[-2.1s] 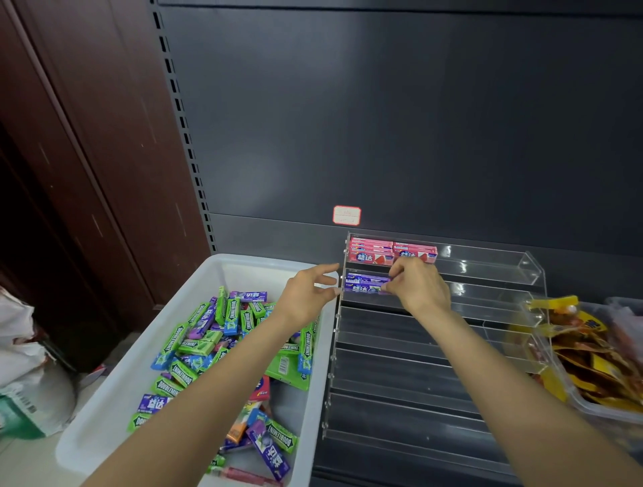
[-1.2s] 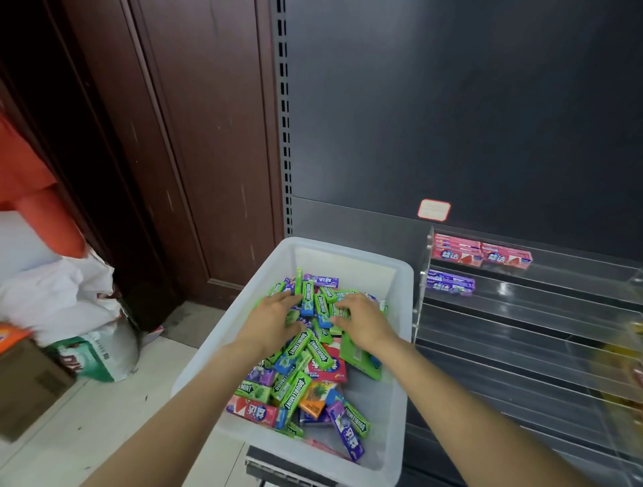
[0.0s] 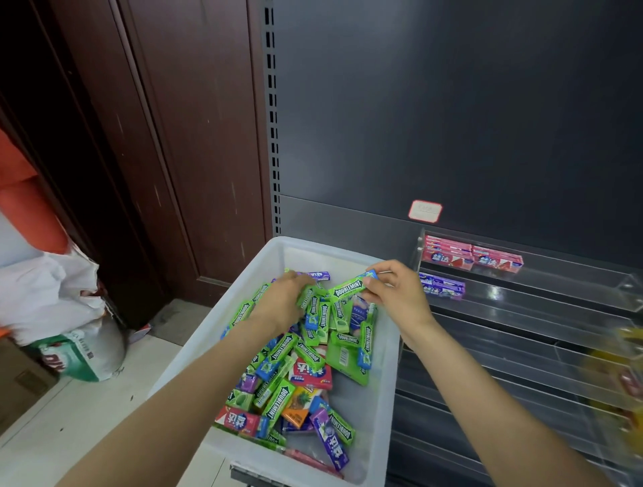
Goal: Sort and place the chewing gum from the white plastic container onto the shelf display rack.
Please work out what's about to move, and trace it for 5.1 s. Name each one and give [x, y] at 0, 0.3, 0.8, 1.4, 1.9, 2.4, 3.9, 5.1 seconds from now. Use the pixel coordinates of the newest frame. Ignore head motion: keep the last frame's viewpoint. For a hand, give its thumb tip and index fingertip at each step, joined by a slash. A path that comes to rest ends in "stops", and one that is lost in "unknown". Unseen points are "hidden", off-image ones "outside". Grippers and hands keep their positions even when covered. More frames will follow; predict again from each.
green and blue Doublemint gum pack: [352, 286] [391, 279] [454, 319] [433, 322] [433, 325] [435, 331] stops
green and blue Doublemint gum pack: [305, 296] [326, 285] [410, 291] [414, 303] [416, 312] [449, 320] hidden [430, 322]
left hand: [302, 312]/[313, 275] [318, 291]/[323, 274] [408, 294]/[406, 276] [412, 307]/[412, 290] [413, 317]/[412, 302] [450, 319]/[452, 288] [353, 318]/[362, 300] [279, 288]/[287, 275]
right hand: [365, 279]/[367, 275] [408, 281]/[409, 269] [467, 323]/[470, 312] [452, 324]/[458, 320] [456, 323]/[459, 323] [458, 324]/[460, 305] [415, 308]/[408, 304] [315, 302]/[317, 297]

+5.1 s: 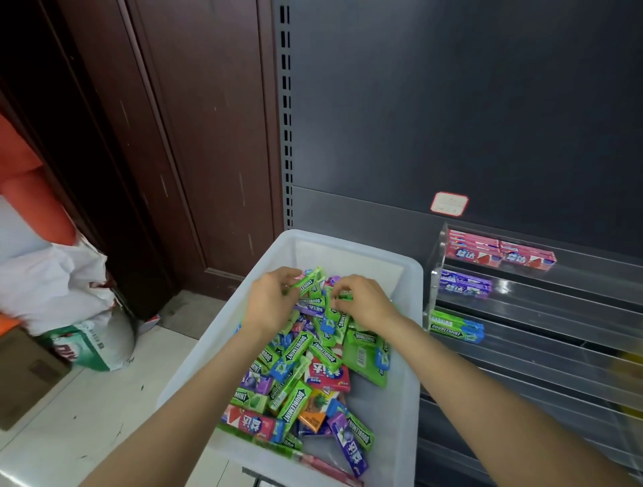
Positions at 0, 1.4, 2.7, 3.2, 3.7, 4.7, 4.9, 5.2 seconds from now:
green Doublemint gum pack: [308, 281] [443, 312] [458, 330] [484, 332] [461, 337] [463, 348] stops
green Doublemint gum pack: [333, 304] [490, 333] [464, 338] stops
left hand: [293, 285]/[301, 271] [415, 322]/[437, 304] [420, 333]/[449, 319] [438, 328]/[447, 285] [425, 339]/[430, 296] [293, 322]/[301, 303] [295, 331]/[296, 299] [292, 331]/[292, 296]
right hand: [330, 300]/[331, 294] [488, 326]/[490, 320] [495, 300]/[474, 310] [500, 333]/[501, 323] [471, 338]/[468, 329] [381, 311]/[370, 298] [345, 327]/[339, 299] [313, 320]/[309, 296]

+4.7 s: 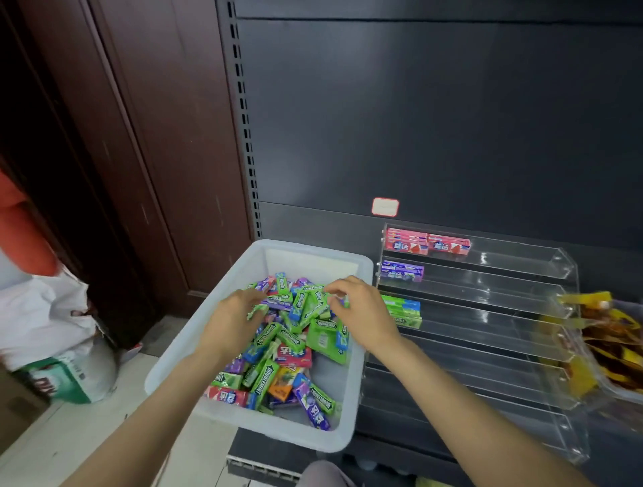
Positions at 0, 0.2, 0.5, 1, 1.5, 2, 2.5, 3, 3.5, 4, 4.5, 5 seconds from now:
purple Extra gum pack: [278, 304] [278, 304] [278, 304] [277, 306] [305, 276] [326, 273] [420, 272] [428, 258] [408, 264] [398, 266] stops
purple Extra gum pack: [263, 287] [263, 287] [263, 287] [263, 287] [267, 287] [294, 270] [368, 264] [374, 265] [363, 265] [359, 265] [388, 273] [404, 269]
left hand: [260, 310]/[267, 295] [263, 319]/[264, 294] [262, 322]/[261, 293] [260, 314]/[261, 292] [260, 294]/[259, 284] [294, 281]/[290, 270] [382, 264]/[370, 243] [378, 254]/[371, 247] [366, 253]/[358, 248] [360, 253]/[352, 248] [387, 261]/[378, 256] [376, 275]/[372, 247]
right hand: [329, 293]/[321, 284] [304, 312]/[300, 290] [279, 311]/[276, 293] [275, 312]/[281, 299] [291, 280]/[300, 280] [322, 267]/[320, 274] [416, 272]/[425, 240] [435, 259]/[437, 249] [418, 266]/[416, 261] [413, 269]/[410, 267] [401, 275]/[397, 267] [428, 266]/[424, 261]

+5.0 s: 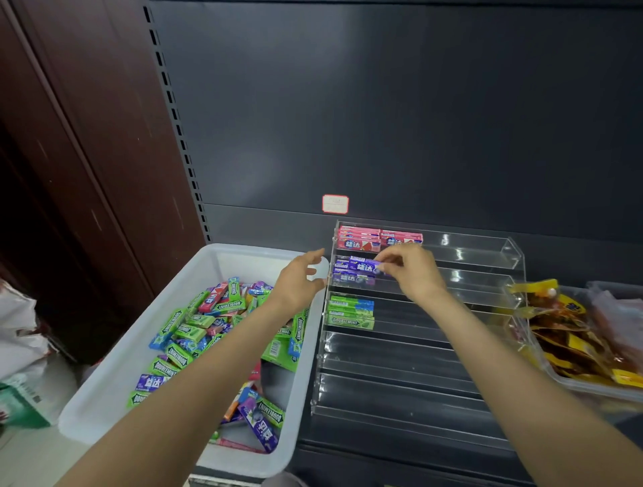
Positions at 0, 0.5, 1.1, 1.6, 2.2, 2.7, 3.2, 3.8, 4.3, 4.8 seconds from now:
green and blue Doublemint gum pack: hidden hidden hidden hidden [242, 286] [253, 284] [313, 282] [401, 306] [394, 326] [389, 326]
green and blue Doublemint gum pack: hidden hidden hidden [224, 305] [225, 307] [236, 302] [280, 282] [360, 294] [353, 297] [355, 300]
left hand: [326, 277]/[322, 247] [329, 278]/[330, 256] [234, 312]/[240, 294] [216, 317]/[207, 288] [220, 308]/[219, 288] [236, 301]/[230, 294] [293, 276]/[280, 263] [362, 284]/[354, 267] [356, 287]/[347, 269] [357, 292]/[349, 277]
right hand: [379, 265]/[375, 260] [363, 277]/[357, 268] [273, 295]/[267, 286] [229, 305]/[229, 282] [257, 286]/[252, 278] [265, 275]/[265, 266] [323, 261]/[317, 258] [402, 300]/[390, 289] [386, 327]/[377, 313] [382, 318]/[378, 304]

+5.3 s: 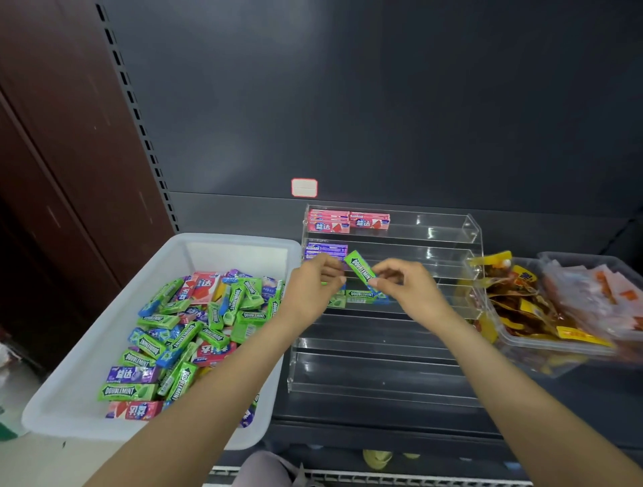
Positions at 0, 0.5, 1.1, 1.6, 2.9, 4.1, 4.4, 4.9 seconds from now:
green and blue Doublemint gum pack: [364, 272] [383, 266] [386, 278] [364, 297] stops
green Doublemint gum pack: hidden hidden hidden hidden hidden [235, 292] [233, 294] [260, 266]
left hand: [344, 277]/[344, 267] [358, 296]/[364, 277] [348, 299]/[365, 287] [342, 297]/[355, 276] [348, 299]/[361, 279] [192, 308]/[189, 282] [198, 306]/[195, 284] [234, 306]/[227, 287]
right hand: [367, 282]/[364, 275] [386, 277]/[383, 270] [396, 283]/[392, 275] [378, 289]/[367, 288] [368, 305]/[364, 281] [230, 298]/[237, 272] [230, 303]/[229, 280] [259, 257]/[261, 250]

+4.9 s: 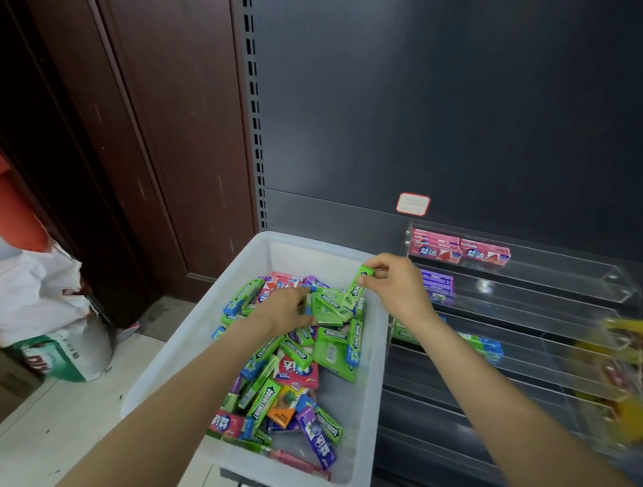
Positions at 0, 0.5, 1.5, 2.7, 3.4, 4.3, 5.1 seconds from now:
green Doublemint gum pack: [357, 286] [404, 290] [479, 330] hidden [482, 339] stops
green and blue Doublemint gum pack: [309, 305] [314, 282] [449, 319] [493, 326] [507, 326] [480, 328] [485, 329]
left hand: [315, 321]/[308, 296] [318, 274]/[322, 271] [444, 302]/[445, 296] [478, 311]/[478, 300] [450, 337]/[474, 320] [453, 345]/[470, 316] [460, 344]/[482, 312]
right hand: [356, 276]/[359, 269] [408, 278]/[398, 261] [491, 330]/[470, 312] [488, 333]/[480, 305] [509, 328]/[510, 324] [505, 331]/[497, 315] [505, 342]/[510, 331]

